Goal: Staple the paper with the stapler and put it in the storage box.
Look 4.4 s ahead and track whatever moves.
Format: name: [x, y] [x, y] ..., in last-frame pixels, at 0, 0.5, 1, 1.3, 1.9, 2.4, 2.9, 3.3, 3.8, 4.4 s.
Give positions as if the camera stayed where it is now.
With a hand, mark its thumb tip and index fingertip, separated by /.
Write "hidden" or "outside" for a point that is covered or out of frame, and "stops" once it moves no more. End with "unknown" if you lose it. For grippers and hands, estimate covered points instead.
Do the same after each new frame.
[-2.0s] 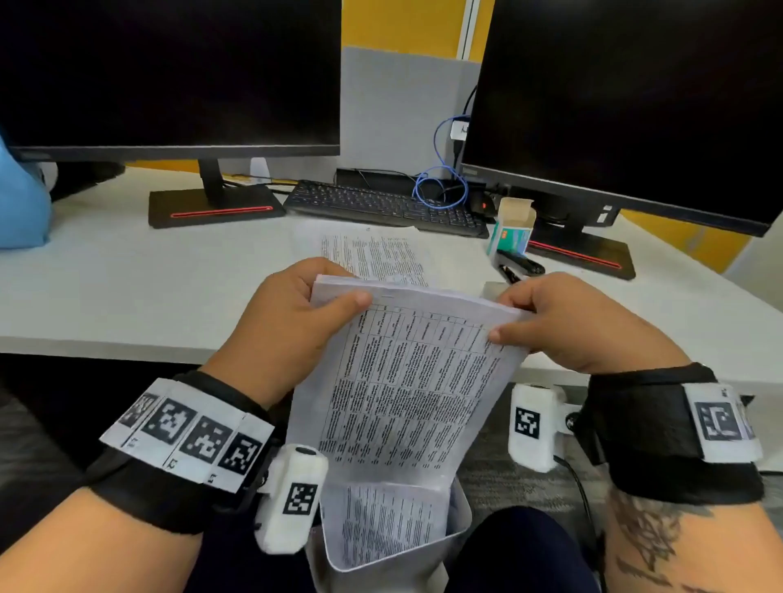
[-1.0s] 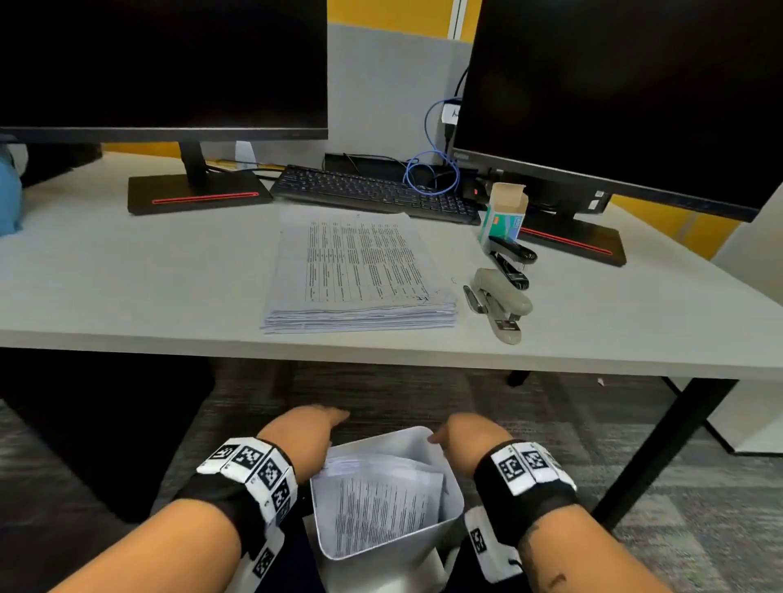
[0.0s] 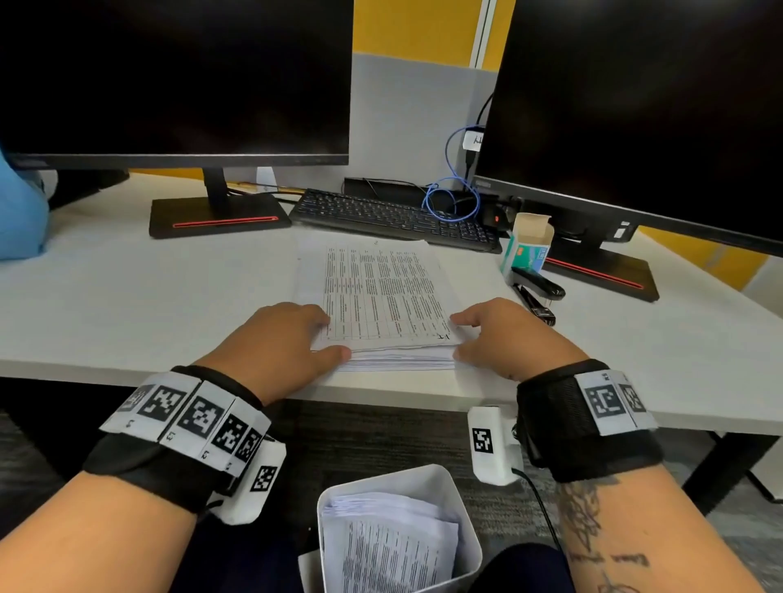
printed paper set: [379, 293] [385, 262] [405, 333] [411, 322] [362, 353] [386, 396] [452, 412] [492, 421] [539, 438] [474, 387]
light grey stapler: hidden hidden hidden hidden [529, 344] [601, 250] [618, 241] [648, 229] [686, 215] outside
left hand: [350, 346]/[330, 313] [284, 251]/[288, 265] [328, 342]/[341, 291] [329, 349]/[345, 310] [301, 257]/[303, 243] [342, 281]/[352, 285] [441, 309]/[415, 346] [489, 329]/[472, 332] [529, 347]/[482, 361] [400, 312]/[439, 325]
right hand: [458, 349]/[450, 313] [481, 275]/[470, 278] [474, 333]/[484, 318] [488, 345]/[486, 315] [523, 320]/[542, 310] [573, 258]/[604, 252] [573, 203]/[521, 229] [575, 192]/[519, 224] [597, 178]/[520, 232] outside/[625, 246]

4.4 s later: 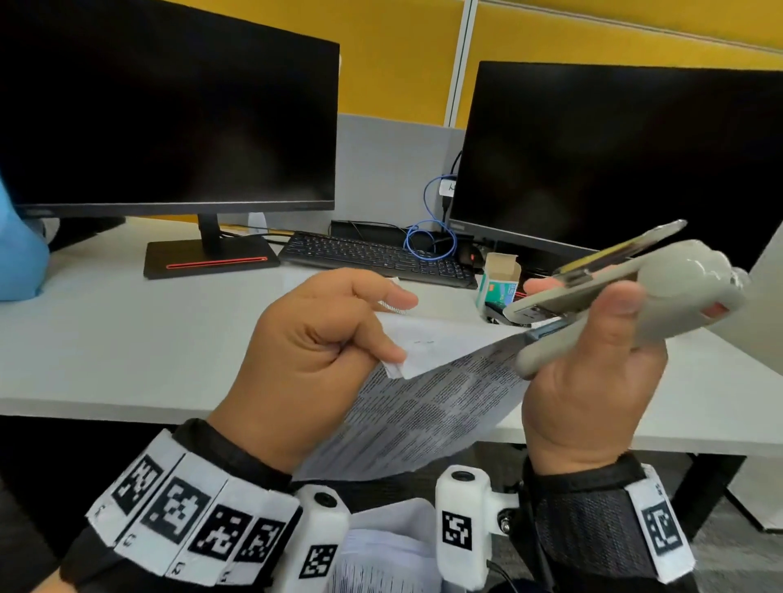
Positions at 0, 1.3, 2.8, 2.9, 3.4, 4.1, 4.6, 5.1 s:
printed paper set: [422, 403] [467, 442] [423, 434] [431, 434] [444, 451] [426, 446] [407, 437] [382, 454]
light grey stapler: [630, 300] [563, 267] [624, 288] [580, 278] [544, 276] [552, 281] [618, 279] [511, 359]
left hand: [370, 345]/[400, 355] [496, 379]/[458, 358] [431, 346]/[403, 272] [448, 353]/[408, 263] [486, 399]/[460, 303] [433, 366]/[439, 349] [378, 396]/[388, 405] [354, 330]/[357, 330]
right hand: [644, 279]/[547, 287] [578, 228]/[496, 243] [667, 235]/[585, 226] [598, 234]/[526, 233] [531, 246]/[489, 271] [563, 238]/[504, 260] [641, 234]/[592, 243] [500, 337]/[493, 351]

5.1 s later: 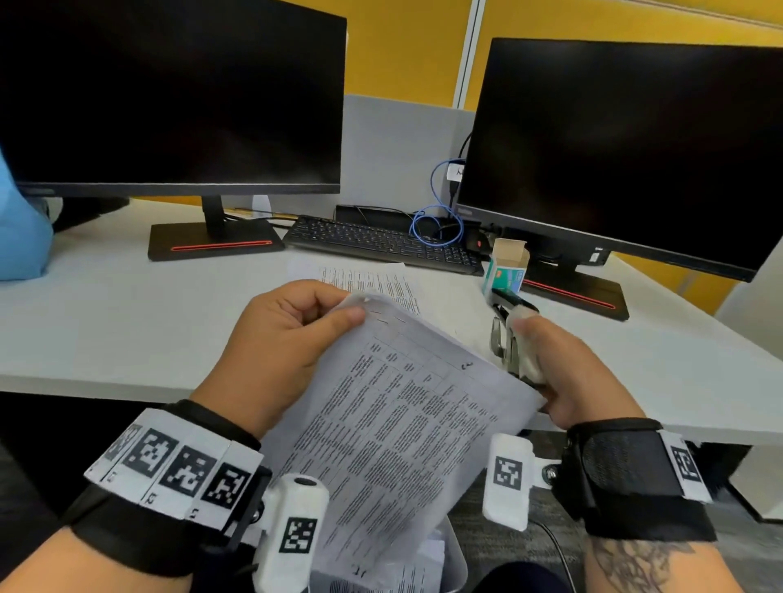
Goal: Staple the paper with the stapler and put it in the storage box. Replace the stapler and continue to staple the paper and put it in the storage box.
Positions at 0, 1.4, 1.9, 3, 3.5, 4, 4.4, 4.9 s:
printed paper set: [391, 434] [409, 512] [386, 553] [382, 534] [382, 534] [382, 534] [382, 534] hidden
light grey stapler: [519, 345] [499, 352] [499, 352] [499, 352] [495, 345] [530, 321] stops
black stapler: [510, 301] [510, 301] [510, 301] [510, 301] [510, 301] [508, 301] [501, 292] [418, 315]
left hand: [362, 311]/[365, 311] [356, 436]/[374, 446] [334, 495]/[348, 490] [373, 358]/[374, 333] [385, 349]/[366, 339] [395, 356]/[358, 338] [383, 353]/[359, 336] [407, 325]/[421, 265]
right hand: [509, 322]/[501, 337] [479, 460]/[464, 467] [443, 502]/[438, 500] [476, 350]/[456, 336] [513, 333]/[507, 321] [527, 298]/[540, 295] [515, 291]/[525, 284] [418, 324]/[409, 287]

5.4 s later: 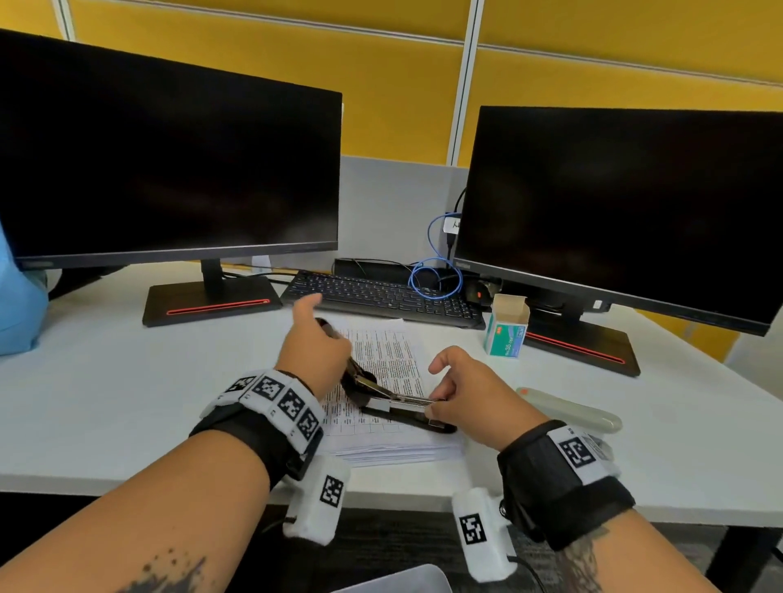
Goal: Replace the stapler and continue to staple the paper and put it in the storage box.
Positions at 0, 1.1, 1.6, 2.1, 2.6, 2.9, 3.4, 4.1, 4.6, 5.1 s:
teal staple box: [507, 326] [507, 326] [500, 327] [494, 327] [490, 328] [492, 326] [489, 316] stops
strip of staples: hidden hidden hidden hidden hidden hidden [432, 339] [418, 377] [415, 380] [413, 382]
left hand: [342, 343]/[317, 295] [391, 384]/[394, 379] [390, 386]/[393, 382] stops
right hand: [428, 410]/[428, 374] [544, 374]/[535, 350] [509, 329]/[509, 321] [497, 338]/[495, 327] [495, 320]/[496, 319] [495, 294]/[494, 288] [441, 355]/[429, 338] [427, 374]/[418, 373] stops

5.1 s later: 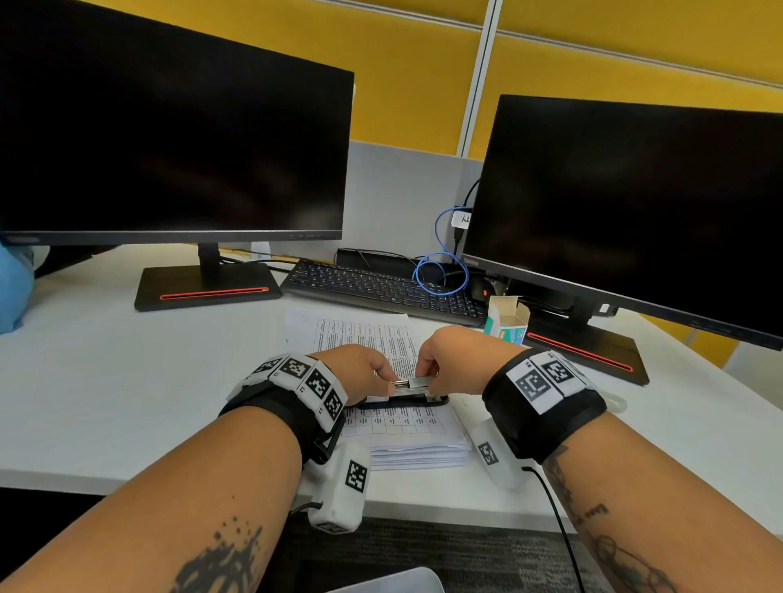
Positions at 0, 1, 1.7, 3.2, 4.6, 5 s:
black stapler: [401, 396] [400, 396] [401, 396] [402, 400] [399, 404] [388, 405]
left hand: [394, 386]/[395, 385] [396, 383]/[395, 383] [395, 386]/[392, 383] [395, 389]/[390, 388] [368, 414]/[357, 392] [319, 411]/[324, 384]
right hand: [431, 382]/[420, 380] [429, 382]/[408, 376] [419, 373]/[406, 371] [419, 381]/[413, 375] [436, 396]/[425, 386] [448, 408]/[436, 400]

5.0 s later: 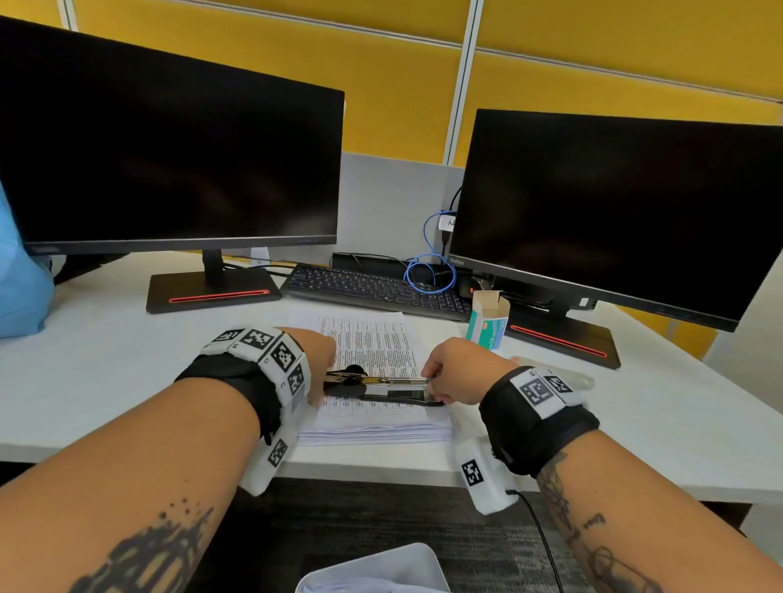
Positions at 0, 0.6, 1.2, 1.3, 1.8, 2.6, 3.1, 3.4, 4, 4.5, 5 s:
printed paper set: [373, 355] [373, 355] [373, 355] [373, 355] [373, 355] [373, 355] [373, 355] [373, 355] [373, 355] [368, 365] [396, 412]
black stapler: [382, 388] [399, 383] [401, 397] [414, 387] [479, 369] [478, 394] [480, 390] [496, 406] hidden hidden [485, 385]
left hand: [320, 394]/[324, 370] [382, 369]/[399, 358] [382, 380]/[395, 362] [374, 411]/[379, 370] [345, 423]/[349, 402] [382, 421]/[379, 410] [385, 414]/[379, 409] [387, 419]/[377, 412] [386, 409]/[378, 413] [399, 419]/[400, 391] [390, 450]/[384, 455]
right hand: [434, 388]/[424, 383] [435, 393]/[423, 364] [411, 364]/[428, 357] [422, 357]/[442, 346] [483, 335]/[478, 338] [460, 386]/[473, 387] [493, 392]/[487, 373] [509, 393]/[486, 385] [468, 395]/[439, 380] [455, 382]/[445, 390] [454, 405]/[472, 396]

